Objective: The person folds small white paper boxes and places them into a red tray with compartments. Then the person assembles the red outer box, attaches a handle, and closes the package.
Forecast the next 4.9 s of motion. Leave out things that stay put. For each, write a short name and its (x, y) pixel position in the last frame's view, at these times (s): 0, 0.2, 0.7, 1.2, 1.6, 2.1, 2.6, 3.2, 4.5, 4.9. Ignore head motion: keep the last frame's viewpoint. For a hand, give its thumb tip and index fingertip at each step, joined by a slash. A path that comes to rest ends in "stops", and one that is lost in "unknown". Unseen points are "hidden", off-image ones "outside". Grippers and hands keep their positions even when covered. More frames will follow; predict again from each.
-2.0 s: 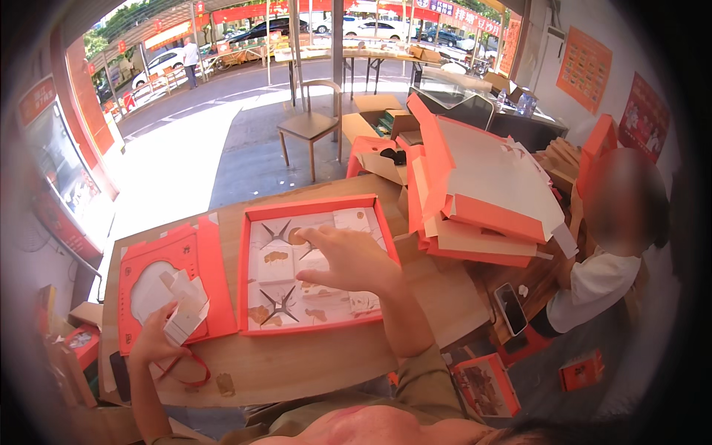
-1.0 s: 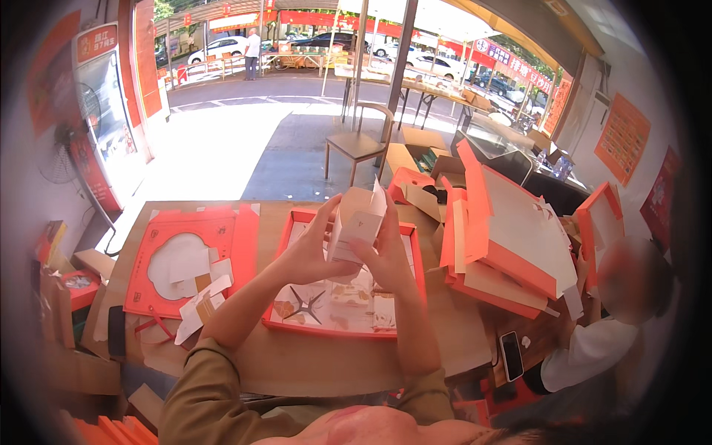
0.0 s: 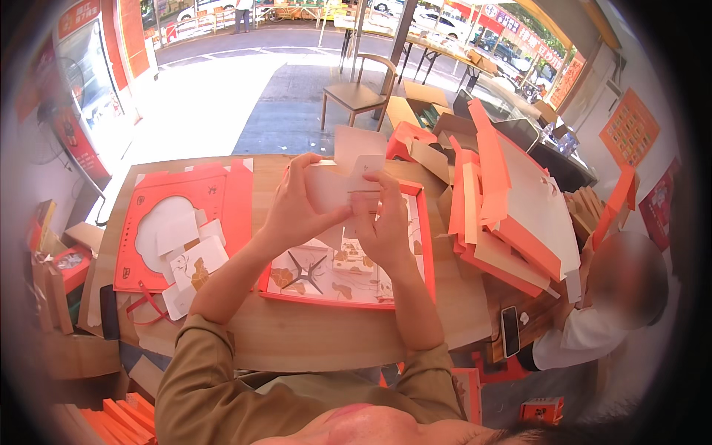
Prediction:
white paper box with gold moon and foliage print: (343, 184) (343, 187) (345, 208) (344, 221) (347, 218) (345, 216) (334, 219) (325, 204) (336, 206) (338, 212)
left hand: (347, 212)/(317, 156) (348, 210)/(321, 159) (316, 195)/(312, 148) (325, 214)/(337, 197) (329, 209)/(349, 198) (329, 204)/(340, 194) (325, 217)/(336, 200) (294, 178)/(324, 178) (309, 202)/(312, 179) (314, 202)/(335, 188)
right hand: (351, 203)/(371, 166) (344, 203)/(371, 162) (354, 217)/(355, 176) (346, 227)/(370, 170) (339, 226)/(356, 169) (333, 225)/(343, 173) (323, 232)/(330, 182) (329, 222)/(327, 222) (335, 213)/(359, 172) (332, 222)/(352, 173)

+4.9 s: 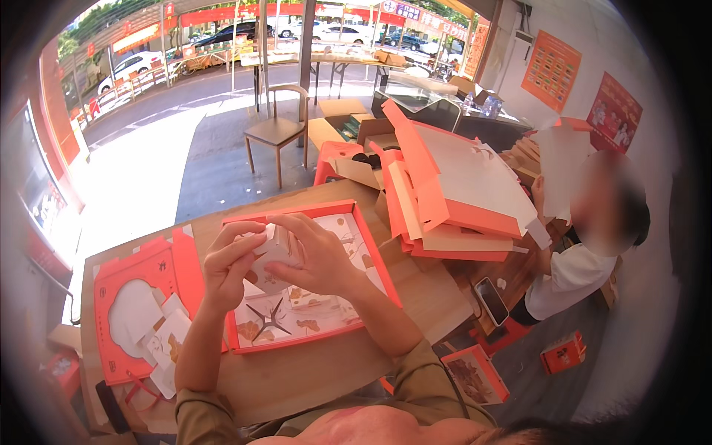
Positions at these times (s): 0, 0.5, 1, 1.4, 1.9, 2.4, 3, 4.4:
white paper box with gold moon and foliage print: (273, 256) (269, 246) (250, 228) (269, 239) (277, 236) (269, 227) (260, 224) (225, 208)
left hand: (248, 254)/(263, 235) (261, 261)/(254, 213) (276, 253)/(212, 212) (235, 218)/(272, 213) (253, 240)/(251, 212) (251, 241)/(247, 207) (236, 231)/(236, 208) (235, 226)/(202, 186)
right hand: (272, 266)/(274, 215) (271, 266)/(277, 215) (284, 262)/(289, 196) (277, 261)/(287, 193) (291, 244)/(303, 189) (293, 243)/(306, 184) (295, 237)/(302, 179) (319, 221)/(320, 185)

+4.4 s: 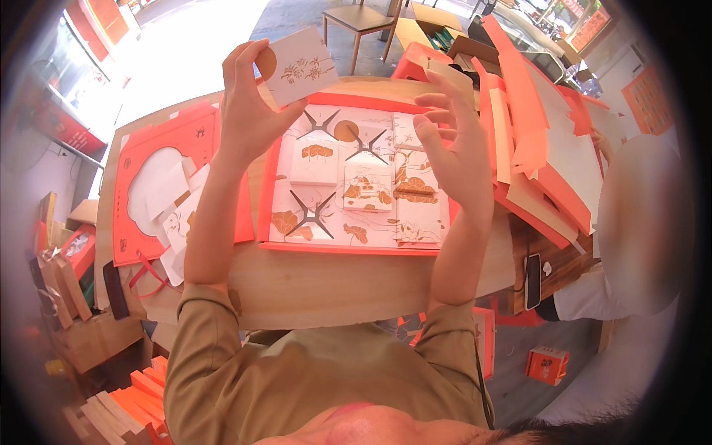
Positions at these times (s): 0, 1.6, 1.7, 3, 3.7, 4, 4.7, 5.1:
white paper box with gold moon and foliage print: (296, 67) (371, 136) (372, 137) (367, 139) (369, 142) (369, 142) (369, 142) hidden
white paper box with gold lotus print: (184, 226) (184, 226) (184, 226) (184, 226) (184, 226) (184, 226) (211, 180) (359, 102)
left hand: (301, 96)/(267, 41) (356, 157)/(378, 111) (356, 157)/(378, 113) (353, 158)/(374, 125) (298, 132)/(324, 104) (188, 230)/(185, 176) (205, 223)/(207, 150) (362, 138)/(368, 73)
right hand: (417, 118)/(428, 76) (427, 123)/(441, 77) (428, 123)/(443, 76) (431, 123)/(446, 76) (431, 124)/(447, 77) (422, 126)/(436, 76) (358, 159)/(362, 102) (362, 132)/(405, 63)

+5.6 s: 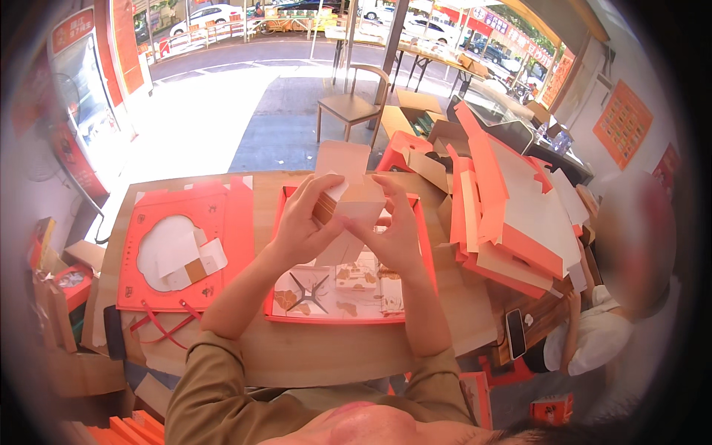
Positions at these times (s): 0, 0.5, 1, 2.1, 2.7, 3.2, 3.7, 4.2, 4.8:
white paper box with gold lotus print: (348, 204) (338, 221) (334, 216) (348, 205) (345, 203) (341, 219) (347, 219) (349, 225) (353, 224)
left hand: (339, 212)/(333, 175) (327, 218)/(326, 191) (332, 214)/(335, 199) (320, 200)/(338, 173) (331, 224)/(325, 183) (330, 222)/(340, 210) (335, 222)/(354, 210) (351, 251)/(370, 207) (330, 204)/(355, 200)
right hand: (349, 222)/(374, 175) (343, 233)/(362, 186) (336, 239)/(380, 178) (355, 230)/(356, 221) (357, 226)/(370, 193) (353, 236)/(386, 174) (358, 233)/(384, 170) (356, 231)/(380, 170) (368, 214)/(373, 186)

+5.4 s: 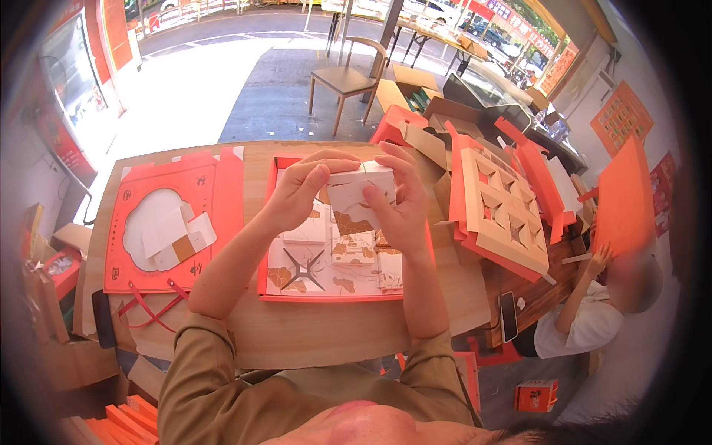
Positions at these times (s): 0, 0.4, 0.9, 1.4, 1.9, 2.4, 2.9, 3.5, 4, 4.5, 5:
white paper box with gold lotus print: (363, 200) (367, 198) (368, 202) (369, 199) (355, 199) (355, 194) (305, 262) (306, 268) (304, 267) stops
left hand: (327, 168)/(355, 168) (331, 180)/(346, 170) (333, 187)/(340, 179) (335, 190)/(347, 177) (344, 220)/(367, 164) (346, 216)/(367, 153) (298, 287)/(320, 244) (302, 286)/(324, 257) (296, 273)/(311, 260) (207, 245)/(216, 215) (176, 258)/(175, 206)
right hand: (366, 188)/(376, 158) (371, 187)/(379, 156) (372, 186)/(380, 156) (380, 178)/(383, 156) (371, 178)/(375, 159) (378, 188)/(375, 147) (397, 184)/(401, 143) (403, 189)/(402, 149) (393, 189)/(396, 149) (399, 199)/(399, 160) (372, 210)/(372, 169)

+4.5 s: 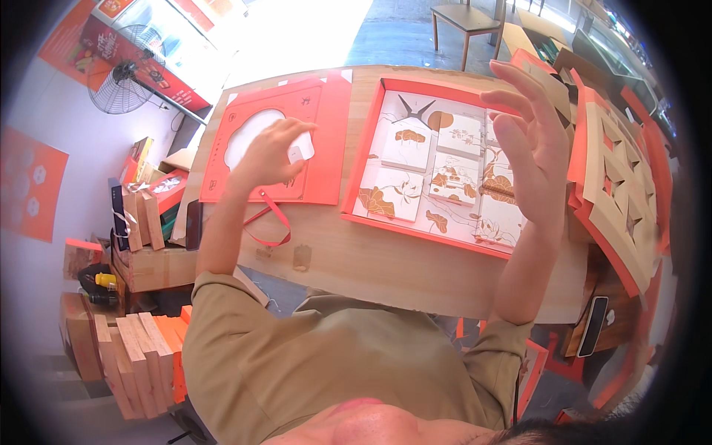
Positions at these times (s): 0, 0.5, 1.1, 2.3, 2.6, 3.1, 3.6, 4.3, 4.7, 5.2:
white paper box with gold half-circle patch: (294, 148) (283, 148) (379, 94) (430, 123) (432, 129) (434, 144) (458, 147) (443, 106) (431, 106) (440, 105)
left hand: (300, 161)/(311, 133) (273, 174)/(277, 126) (365, 134)/(380, 69) (417, 120)/(416, 82) (423, 134)/(427, 115) (415, 132)/(431, 124) (429, 131)/(447, 93) (405, 101)/(409, 59) (418, 100)/(417, 87) (422, 111)/(424, 99)
right hand: (492, 117)/(493, 71) (459, 127)/(460, 79) (431, 131)/(454, 67) (449, 138)/(468, 101) (445, 140)/(487, 59) (448, 140)/(464, 65) (495, 89)/(470, 82) (453, 114)/(469, 68) (437, 125)/(484, 60) (436, 124)/(476, 70)

